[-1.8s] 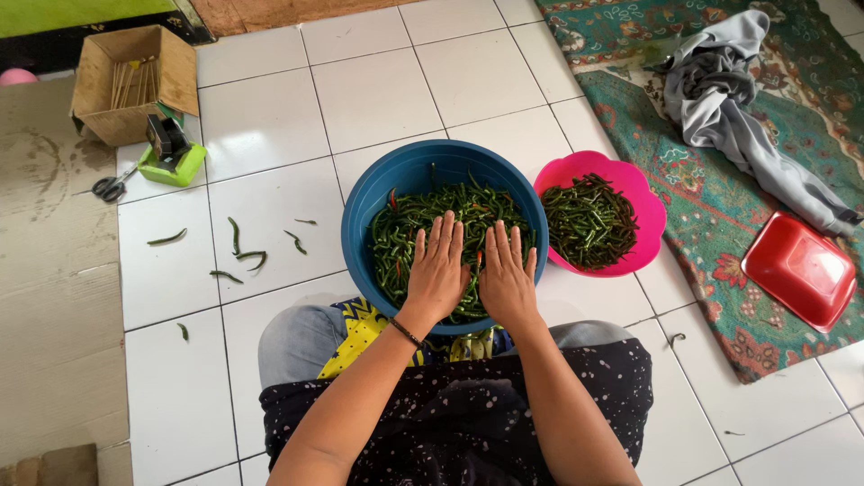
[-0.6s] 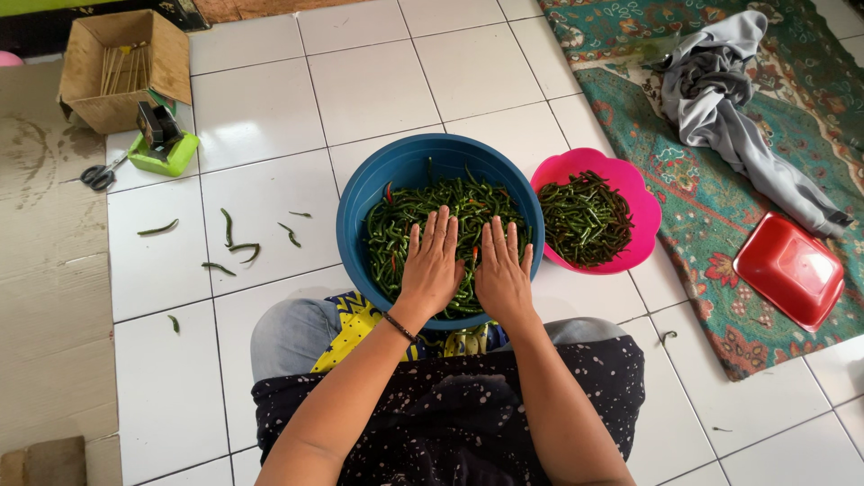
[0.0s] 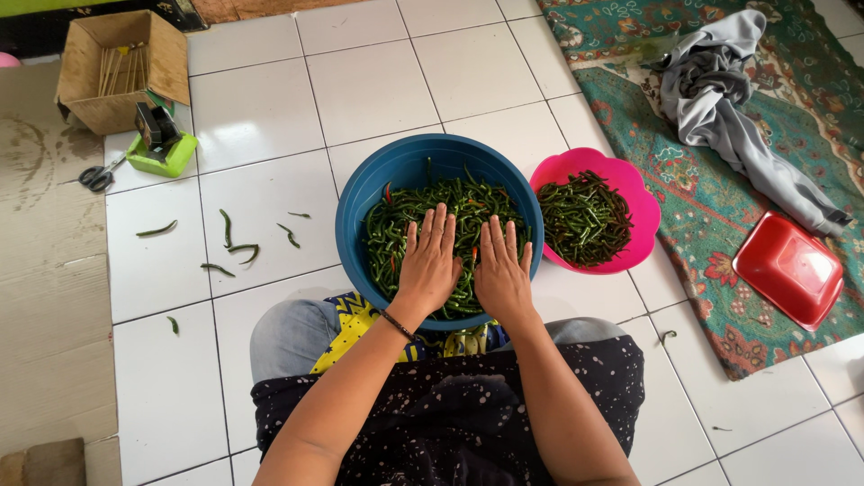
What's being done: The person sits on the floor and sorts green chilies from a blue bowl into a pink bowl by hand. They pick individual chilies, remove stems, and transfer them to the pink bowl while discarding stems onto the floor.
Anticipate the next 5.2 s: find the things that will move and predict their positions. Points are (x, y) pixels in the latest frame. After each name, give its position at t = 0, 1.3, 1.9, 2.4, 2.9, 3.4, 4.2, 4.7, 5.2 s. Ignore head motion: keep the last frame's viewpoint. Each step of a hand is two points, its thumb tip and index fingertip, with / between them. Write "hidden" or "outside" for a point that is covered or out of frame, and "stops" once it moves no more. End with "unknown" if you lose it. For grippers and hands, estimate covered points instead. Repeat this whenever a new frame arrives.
green chili: hidden (433, 248) (460, 238) (469, 239) hidden hidden hidden hidden hidden
green chili: hidden hidden hidden hidden (459, 231) (461, 235) (478, 222) (492, 227) (488, 221)
left hand: (459, 256)/(449, 213) (451, 241)/(454, 244) (456, 236)/(461, 229) (463, 236)/(467, 229) (456, 234)/(462, 217) (457, 235)/(460, 234) (480, 227)/(479, 225) (447, 252)/(448, 248) (457, 237)/(453, 225)
right hand: (482, 264)/(486, 224) (476, 226)/(478, 224) (473, 245)/(465, 234) (475, 230)/(467, 222) (588, 200)/(606, 172) (473, 245)/(469, 230) (489, 226)/(484, 218) (494, 226)/(489, 217) (489, 218)/(484, 223)

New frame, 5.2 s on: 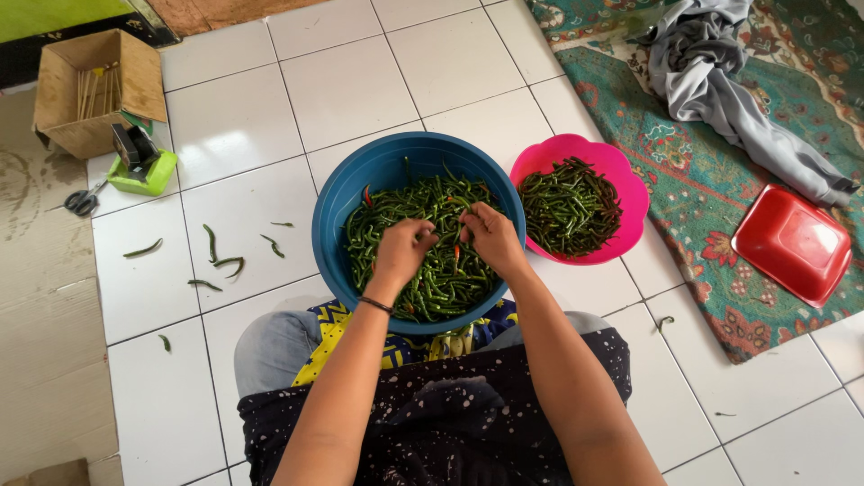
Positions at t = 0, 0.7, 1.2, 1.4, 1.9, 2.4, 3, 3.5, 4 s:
orange-red chili: (456, 250) (438, 242) (437, 230) (444, 230) (462, 214) (480, 201) (518, 201) (550, 201) (550, 201)
dark red chili: hidden hidden hidden hidden hidden hidden (423, 271) (419, 242) hidden
left hand: (436, 238)/(431, 227) (436, 251)/(432, 251) (432, 242)/(440, 241) (437, 240)/(439, 238) (428, 230)/(428, 232) (426, 282)/(424, 273) (420, 271)/(423, 265) (426, 246)/(425, 238) (425, 281)/(438, 280)
right hand: (466, 217)/(462, 223) (473, 223)/(459, 219) (570, 208)/(601, 176) (579, 192)/(619, 171) (456, 224)/(450, 227) (475, 209)/(469, 208) (544, 191)/(552, 177) (430, 253)/(426, 244) (528, 197)/(535, 184)

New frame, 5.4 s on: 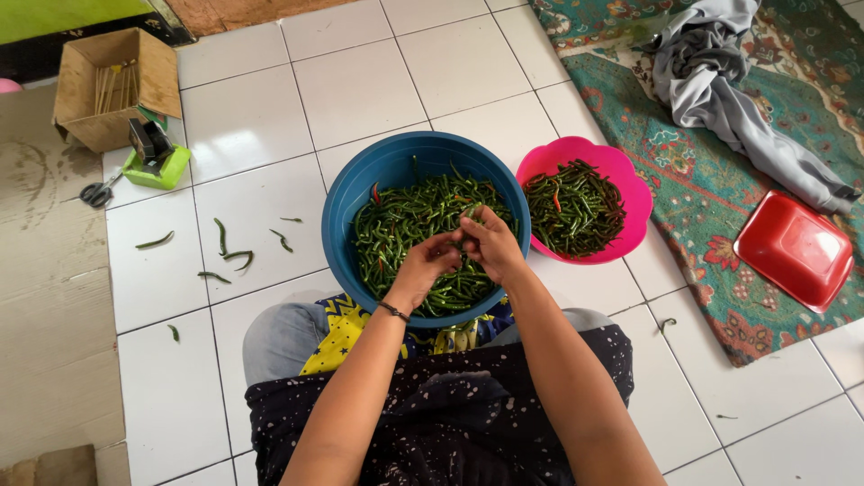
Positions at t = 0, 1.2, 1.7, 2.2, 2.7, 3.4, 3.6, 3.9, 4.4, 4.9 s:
green chili: (474, 213) (449, 236) hidden hidden hidden hidden hidden hidden hidden hidden
green chili: hidden hidden hidden (436, 245) (450, 240) (445, 226) (461, 216) (463, 218) hidden hidden
left hand: (456, 256)/(459, 238) (444, 236)/(440, 239) (431, 274)/(434, 275) (435, 261)/(435, 237) (445, 245)/(441, 239) (444, 232)/(437, 236) (436, 223)/(432, 231) (433, 274)/(431, 261) (447, 267)/(447, 265) (435, 221)/(437, 217)
right hand: (464, 219)/(464, 221) (445, 241)/(450, 229) (522, 194)/(532, 190) (450, 230)/(448, 220) (462, 233)/(463, 223) (452, 228)/(443, 220) (461, 222)/(452, 217) (465, 233)/(456, 227) (564, 195)/(579, 176) (443, 245)/(432, 238)

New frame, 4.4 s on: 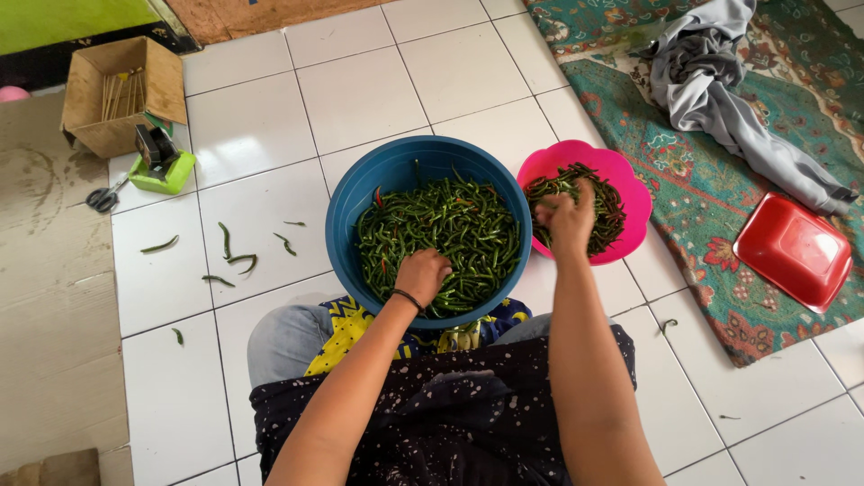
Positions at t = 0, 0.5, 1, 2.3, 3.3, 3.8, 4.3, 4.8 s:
green chili: hidden (432, 226) (469, 225) (460, 219) hidden hidden hidden hidden
green chili: hidden hidden hidden hidden (441, 248) (442, 230) (470, 210) (483, 213)
left hand: (449, 268)/(448, 266) (437, 222)/(439, 218) (418, 277)/(419, 272) (427, 236)/(422, 243) (446, 252)/(442, 249) (456, 231)/(443, 223) (443, 292)/(439, 278) (441, 285)/(436, 286)
right hand: (564, 195)/(579, 177) (444, 245)/(434, 238) (474, 229)/(461, 231) (452, 228)/(442, 224) (566, 190)/(581, 176) (449, 224)/(445, 224) (472, 220)/(463, 208) (495, 212)/(481, 204)

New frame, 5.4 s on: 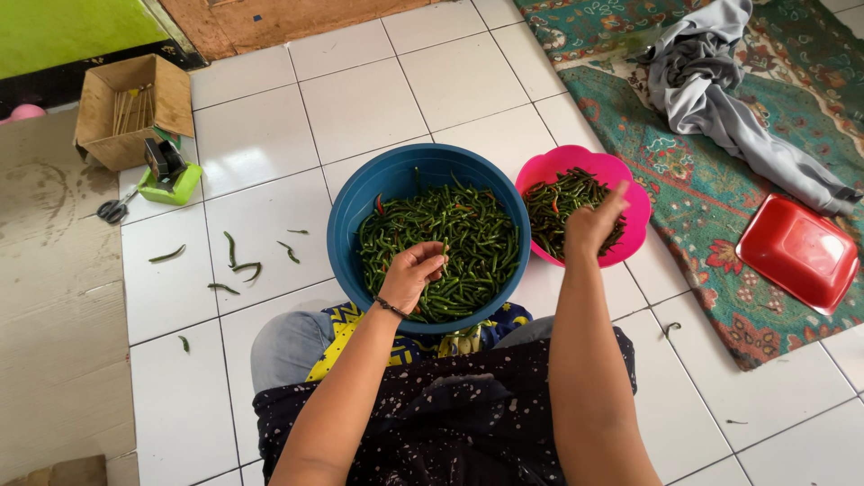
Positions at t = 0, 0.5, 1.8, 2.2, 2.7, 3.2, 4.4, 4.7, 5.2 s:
green chili: (444, 257) (461, 230) (458, 237) (460, 228) hidden hidden hidden hidden hidden
green chili: hidden hidden hidden hidden (421, 249) (441, 244) hidden hidden hidden
green chili: hidden hidden hidden hidden hidden hidden (430, 249) (439, 237) (470, 220)
left hand: (440, 256)/(445, 249) (423, 257)/(417, 252) (425, 252)/(418, 243) (415, 292)/(408, 294) (427, 248)/(424, 248) (447, 235)/(440, 233) (431, 254)/(430, 246) (442, 235)/(439, 232) (449, 295)/(444, 285)
right hand: (582, 215)/(627, 179) (460, 229)/(458, 226) (448, 241)/(453, 245) (452, 234)/(452, 231) (564, 207)/(574, 180) (443, 251)/(436, 249) (584, 213)/(608, 175) (474, 233)/(471, 213) (471, 223)/(463, 225)

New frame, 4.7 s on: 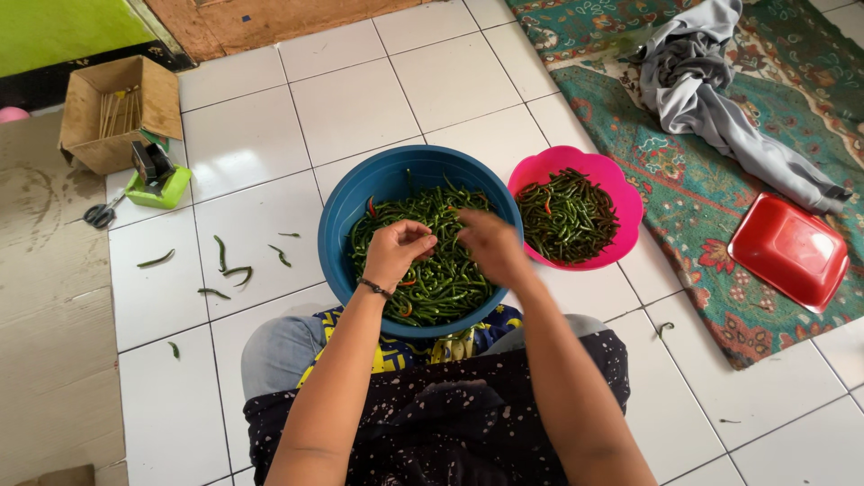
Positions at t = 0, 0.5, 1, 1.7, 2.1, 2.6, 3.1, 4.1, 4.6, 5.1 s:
green chili: (431, 239) (462, 221) hidden hidden hidden hidden hidden hidden hidden hidden
green chili: hidden hidden (442, 251) (444, 235) (472, 215) (470, 217) (530, 202) hidden hidden hidden
left hand: (433, 237)/(431, 234) (442, 296)/(437, 287) (439, 265)/(437, 256) (428, 245)/(420, 248) (428, 288)/(425, 285) (434, 290)/(425, 293) (434, 299)/(425, 294) (421, 240)/(429, 234) (432, 248)/(433, 240) (452, 244)/(449, 242)
right hand: (466, 234)/(463, 215) (463, 225)/(454, 227) (565, 213)/(586, 174) (446, 229)/(442, 233) (458, 222)/(457, 227) (466, 231)/(454, 222) (546, 209)/(535, 188) (463, 226)/(456, 220) (463, 233)/(452, 233) (534, 207)/(556, 189)

